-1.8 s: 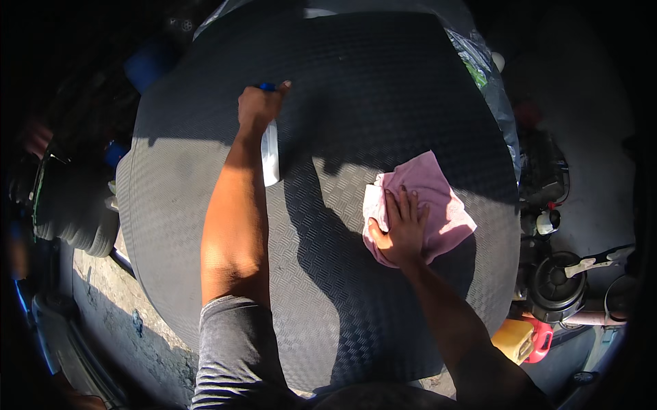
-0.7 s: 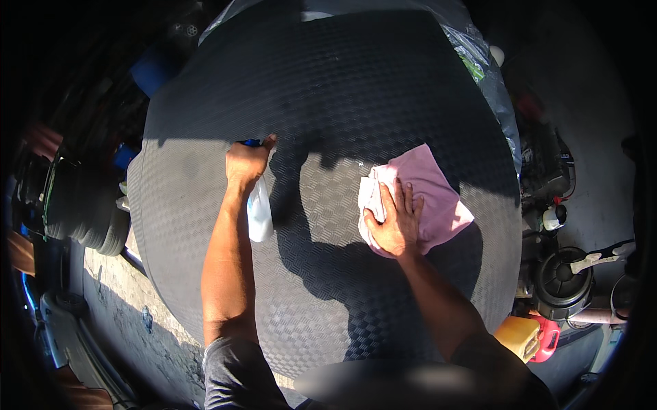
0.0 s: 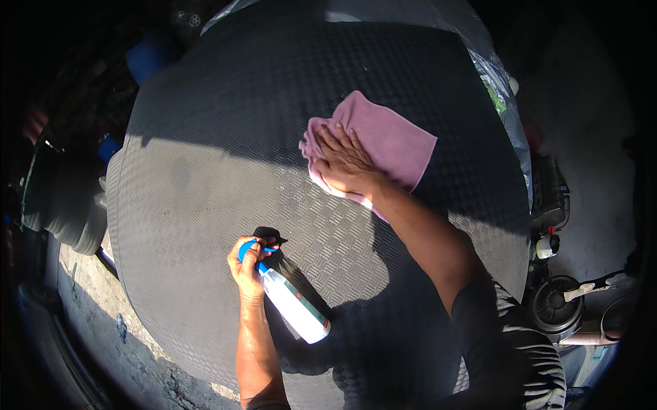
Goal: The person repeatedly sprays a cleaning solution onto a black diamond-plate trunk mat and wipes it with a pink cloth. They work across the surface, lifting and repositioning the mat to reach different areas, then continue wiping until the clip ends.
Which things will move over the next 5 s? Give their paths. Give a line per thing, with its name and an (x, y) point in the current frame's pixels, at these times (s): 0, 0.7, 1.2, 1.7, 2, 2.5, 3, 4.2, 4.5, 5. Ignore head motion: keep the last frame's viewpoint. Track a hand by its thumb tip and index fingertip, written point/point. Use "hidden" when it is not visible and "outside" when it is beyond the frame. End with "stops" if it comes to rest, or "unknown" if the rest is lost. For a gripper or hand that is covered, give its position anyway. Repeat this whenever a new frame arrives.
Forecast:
spray bottle with blue trigger: (285, 297) (290, 293) (290, 288) (293, 289) (288, 291) (286, 298) (284, 297) outside outside outside
pink cloth: (370, 149) (392, 108) (425, 137) (473, 165) (328, 179) (413, 93) (486, 144) (418, 358) (389, 408) outside
black diamond-plate trunk mat: (318, 200) (318, 200) (318, 200) (318, 200) (318, 200) (318, 200) (318, 200) (318, 200) (272, 288) (323, 290)
left hand: (256, 245)/(260, 238) (259, 245)/(264, 240) (253, 237)/(261, 235) (250, 237)/(259, 236) (247, 239)/(253, 237) (243, 252)/(250, 246) (241, 250)/(248, 244) outside (265, 401)/(271, 402) (228, 397)/(238, 403)
right hand: (318, 163)/(316, 135) (371, 118)/(388, 97) (407, 159)/(408, 138) (436, 181)/(458, 152) (312, 201)/(307, 171) (358, 77)/(378, 62) (469, 132)/(481, 129) (406, 376)/(413, 370) (397, 397)/(385, 409) outside/(426, 404)

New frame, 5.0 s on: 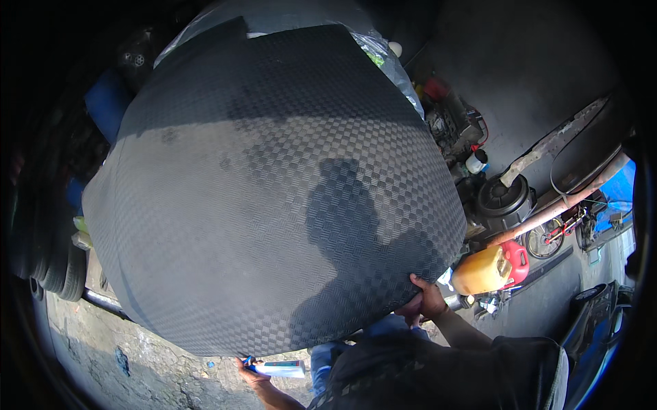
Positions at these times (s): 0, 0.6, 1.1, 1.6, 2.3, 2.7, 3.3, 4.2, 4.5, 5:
spray bottle with blue trigger: (275, 368) (309, 338) (312, 309) (340, 311) (342, 312) (296, 346) (313, 311) (312, 279) (353, 205) (423, 146)
pink cloth: (411, 309) (459, 228) (462, 242) (475, 206) (364, 169) (374, 167) (386, 161) (390, 192) (380, 174) (367, 196)
black diamond-plate trunk mat: (277, 190) (300, 153) (294, 151) (247, 181) (240, 170) (252, 143) (249, 126) (262, 156) stops
left hand: (230, 356)/(242, 361) (266, 314)/(274, 324) (268, 273)/(275, 276) (307, 280)/(310, 289) (300, 298)/(305, 304) (257, 333)/(262, 339) (281, 282)/(287, 287) (272, 248)/(281, 254) (339, 176)/(331, 185) (370, 206)/(352, 175)
right hand: (413, 275)/(404, 272) (462, 192)/(456, 190) (466, 200)/(460, 200) (444, 179)/(453, 179) (342, 215)/(336, 182) (350, 205)/(349, 173) (372, 161)/(371, 141) (380, 185)/(382, 177) (355, 221)/(346, 171) (424, 106)/(421, 121)

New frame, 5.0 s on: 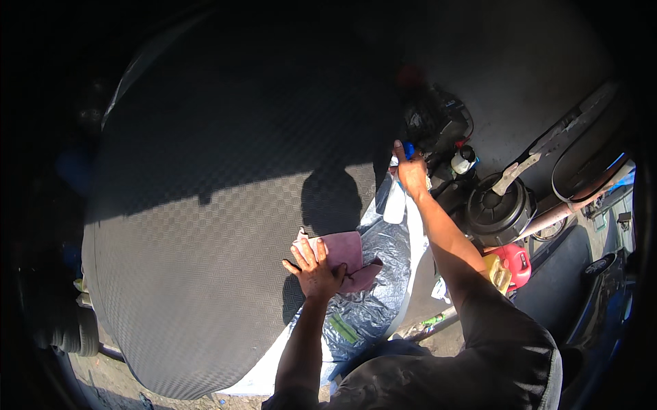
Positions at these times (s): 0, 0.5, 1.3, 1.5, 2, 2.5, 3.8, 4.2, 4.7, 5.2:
spray bottle with blue trigger: (397, 193) (396, 142) (416, 157) (408, 139) (331, 88) (326, 86) (346, 95) (372, 145) (376, 222) (357, 255)
pink cloth: (339, 258) (338, 265) (342, 104) (335, 111) (278, 124) (280, 124) (299, 181) (256, 337) (257, 327) (258, 321)
left hand: (344, 268)/(318, 239) (331, 267)/(318, 253) (352, 97)/(342, 86) (346, 113)/(335, 101) (296, 117)/(273, 113) (299, 116)/(275, 110) (319, 187)/(291, 177) (259, 315)/(232, 337) (263, 304)/(236, 327) (267, 296)/(241, 317)
right hand: (394, 142)/(393, 157) (377, 101)/(383, 119) (405, 132)/(403, 138) (400, 116)/(396, 124) (305, 60)/(318, 75) (306, 66)/(313, 68) (337, 101)/(343, 95) (367, 141)/(361, 128) (358, 194)/(354, 199) (315, 238)/(328, 243)

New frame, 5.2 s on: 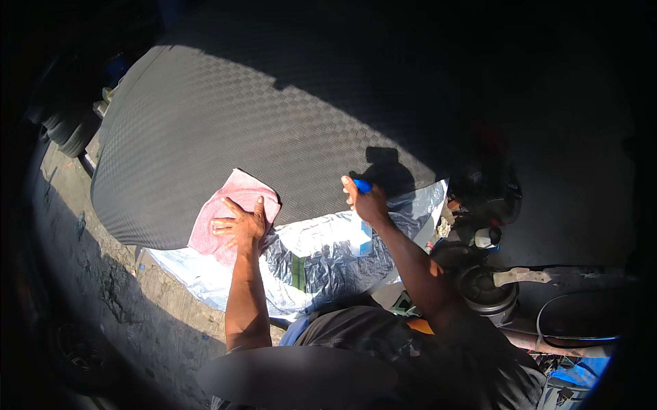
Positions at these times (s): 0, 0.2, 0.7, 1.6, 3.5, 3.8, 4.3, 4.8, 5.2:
spray bottle with blue trigger: (361, 223) (333, 213) (284, 194) (332, 206) (357, 215) (338, 244) (387, 233) (427, 180) (426, 182)
pink cloth: (235, 214) (236, 216) (236, 221) (237, 221) (222, 214) (211, 211) (261, 167) (258, 123) (341, 130)
left hand: (262, 199)/(224, 200) (264, 199)/(226, 198) (269, 205)/(238, 195) (265, 205)/(236, 196) (250, 197)/(223, 192) (221, 206)/(203, 197) (292, 170)/(271, 151) (286, 127)/(272, 109) (344, 135)/(334, 118)
right hand: (342, 182)/(346, 196) (301, 168)/(314, 183) (241, 158)/(259, 166) (294, 168)/(310, 181) (325, 190)/(332, 195) (295, 216)/(307, 219) (374, 237)/(380, 216) (407, 180)/(417, 171) (400, 176)/(414, 165)

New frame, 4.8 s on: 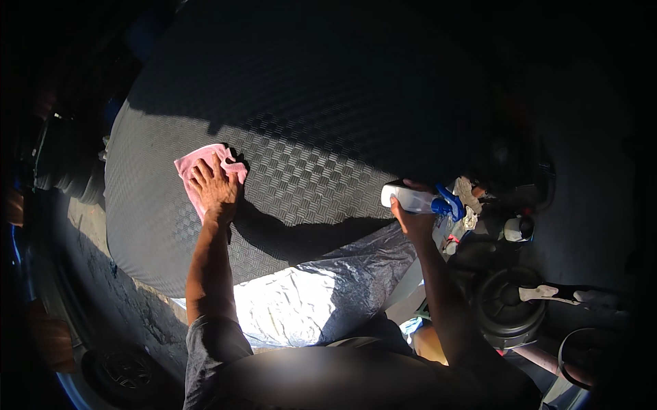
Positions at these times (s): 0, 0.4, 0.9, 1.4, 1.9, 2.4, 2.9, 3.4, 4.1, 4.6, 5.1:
spray bottle with blue trigger: (418, 201) (418, 200) (403, 199) (401, 201) (430, 259) (447, 252) (404, 250) (263, 267) (212, 187) (215, 162) (253, 229)
pink cloth: (208, 174) (295, 158) (325, 151) (275, 167) (438, 133) (435, 153) (293, 241) (196, 276) (192, 275) (193, 276) (177, 263)
left hand: (237, 169)/(220, 152) (296, 168)/(284, 145) (315, 166)/(304, 141) (289, 178)/(277, 165) (447, 162)/(452, 145) (430, 187)/(436, 168) (306, 241)/(291, 221) (209, 260)/(192, 253) (215, 260)/(197, 253) (214, 261)/(194, 254) (251, 223)/(217, 188)
right hand: (389, 205)/(403, 189) (383, 197)/(400, 180) (378, 198)/(395, 183) (373, 206)/(392, 187) (406, 264)/(425, 250) (438, 259)/(447, 245) (404, 242)/(404, 218) (236, 229)/(246, 226) (171, 158)/(192, 162) (178, 133)/(197, 139) (230, 187)/(239, 184)

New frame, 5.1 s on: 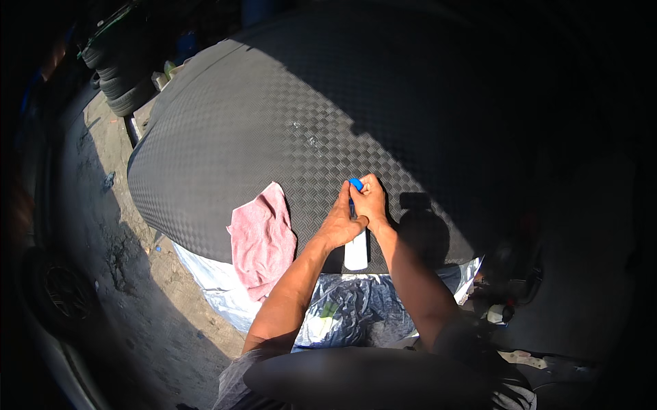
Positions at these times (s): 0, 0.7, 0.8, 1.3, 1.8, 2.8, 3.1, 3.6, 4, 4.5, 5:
spray bottle with blue trigger: (355, 228) (328, 157) (334, 154) (373, 152) (383, 156) (389, 132) (361, 116) (312, 112) (336, 102) (283, 112) (285, 155)
left hand: (365, 222)/(342, 178) (334, 114)/(330, 123) (343, 111)/(334, 123) (403, 120)/(385, 124) (419, 133)/(397, 138) (400, 89)/(391, 98) (359, 72)/(353, 83) (329, 65)/(312, 77) (364, 71)/(342, 78) (315, 70)/(295, 85) (318, 113)/(296, 125)
right hand: (348, 183)/(356, 185) (404, 213)/(418, 196) stops

